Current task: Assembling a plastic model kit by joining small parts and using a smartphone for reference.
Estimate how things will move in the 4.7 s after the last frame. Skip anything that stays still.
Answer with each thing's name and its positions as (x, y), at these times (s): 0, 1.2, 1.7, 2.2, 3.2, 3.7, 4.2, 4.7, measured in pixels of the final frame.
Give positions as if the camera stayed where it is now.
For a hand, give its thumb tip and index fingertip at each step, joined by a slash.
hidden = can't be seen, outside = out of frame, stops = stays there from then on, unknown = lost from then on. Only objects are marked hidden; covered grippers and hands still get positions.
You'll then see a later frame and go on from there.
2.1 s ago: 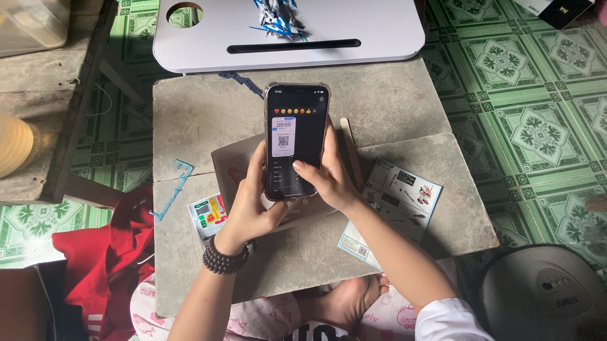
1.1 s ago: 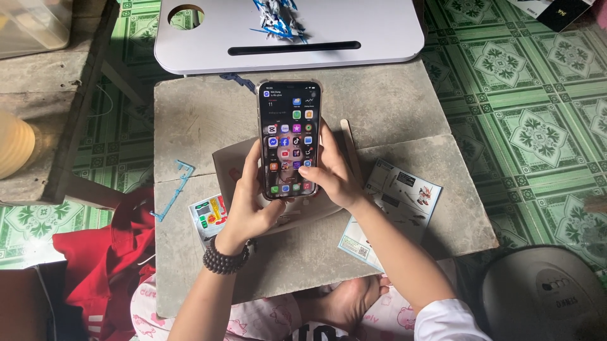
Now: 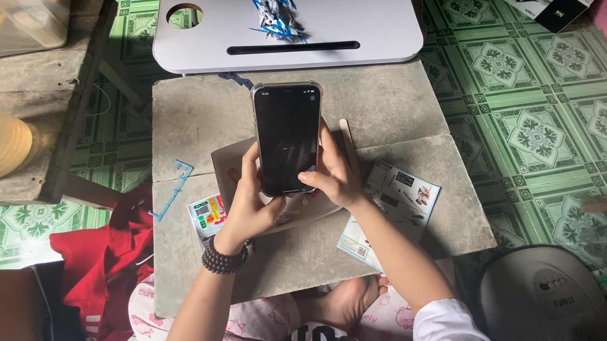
left hand: (277, 198)/(265, 138) (280, 199)/(266, 136) (282, 194)/(266, 128) (282, 196)/(267, 131) (280, 195)/(265, 131) (283, 198)/(257, 134) (277, 197)/(254, 131) (280, 201)/(260, 138)
right hand: (303, 171)/(315, 106) (303, 173)/(313, 107) (301, 174)/(312, 110) (307, 152)/(310, 111) (297, 170)/(306, 111) (298, 189)/(306, 110) (292, 194)/(304, 111) (297, 182)/(306, 109)

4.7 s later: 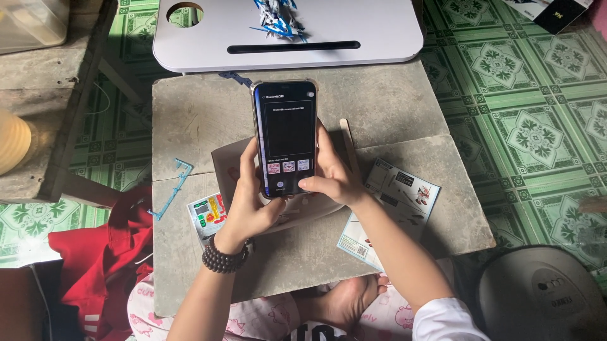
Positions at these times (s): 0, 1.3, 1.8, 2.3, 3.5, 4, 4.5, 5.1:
smartphone in clear case: (285, 139) (314, 154) (316, 157) (293, 140) stops
left hand: (281, 200)/(260, 137) (288, 212)/(290, 144) (291, 217)/(296, 143) (280, 201)/(263, 136) (278, 204)/(252, 134) stops
right hand: (297, 182)/(307, 109) (321, 137)/(346, 98) (312, 138)/(339, 110) (299, 163)/(319, 95) (303, 176)/(322, 100) stops

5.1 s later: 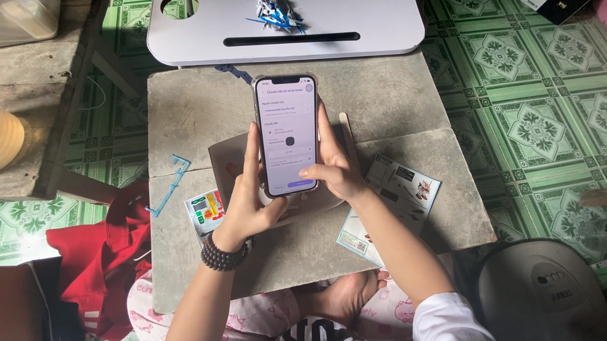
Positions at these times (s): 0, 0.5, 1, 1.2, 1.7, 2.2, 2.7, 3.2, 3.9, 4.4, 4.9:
left hand: (279, 202)/(252, 127) (280, 200)/(252, 126) (280, 201)/(251, 125) (279, 200)/(251, 127) (276, 203)/(249, 133) (277, 201)/(250, 131) (280, 203)/(260, 138) (277, 200)/(250, 125) (276, 201)/(252, 132) (279, 199)/(252, 130) (276, 203)/(248, 134)
right hand: (300, 171)/(319, 97) (298, 154)/(319, 98) (299, 159)/(318, 96) (296, 170)/(317, 97) (293, 181)/(316, 99) (289, 185)/(319, 96) (292, 167)/(324, 95) (296, 175)/(320, 99) (293, 170)/(318, 92) (287, 183)/(318, 106) (296, 178)/(314, 105)

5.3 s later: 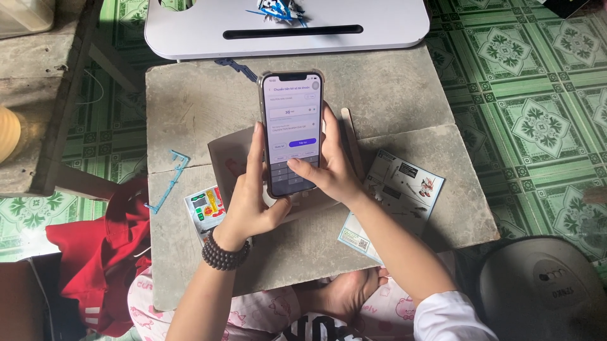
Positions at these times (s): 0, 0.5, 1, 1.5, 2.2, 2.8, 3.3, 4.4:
smartphone in clear case: (292, 134) (286, 131) (284, 130) (285, 130) (285, 130) (284, 131) (283, 135) (320, 333)
left hand: (282, 199)/(256, 127) (277, 197)/(250, 123) (278, 197)/(248, 117) (277, 199)/(248, 119) (278, 198)/(248, 118) (272, 185)/(248, 117) (272, 181)/(246, 128) outside
right hand: (290, 164)/(317, 97) (301, 169)/(316, 99) (296, 188)/(317, 102) (294, 190)/(317, 102) (295, 178)/(314, 97) (295, 185)/(318, 100) (298, 186)/(318, 101) outside/(374, 298)

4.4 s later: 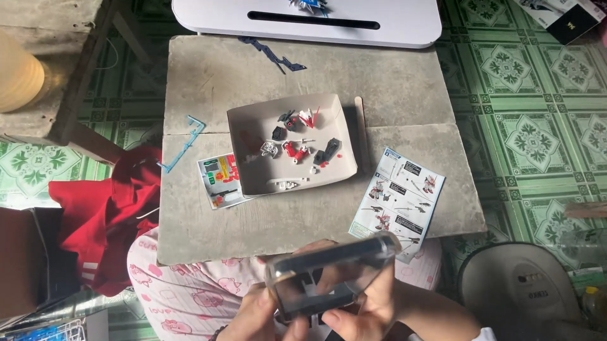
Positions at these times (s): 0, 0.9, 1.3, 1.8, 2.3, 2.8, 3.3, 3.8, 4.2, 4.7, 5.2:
smartphone in clear case: (327, 279) (334, 288) (327, 274) (316, 253) (281, 207) (223, 57) (223, 52) (229, 55) stops
left hand: (284, 290)/(301, 328) (305, 324)/(303, 294) (302, 317)/(265, 282) (300, 313)/(261, 257) (249, 224)/(246, 184) (195, 44)/(203, 47) (211, 56)/(204, 36) (214, 81)/(192, 36) (219, 84)/(199, 36) (224, 88)/(205, 34) (224, 88)/(204, 35)
right hand: (333, 311)/(386, 238) (326, 304)/(341, 285) (335, 305)/(334, 285) (332, 310)/(365, 213) (345, 270)/(340, 183) (414, 191)/(412, 185) stops

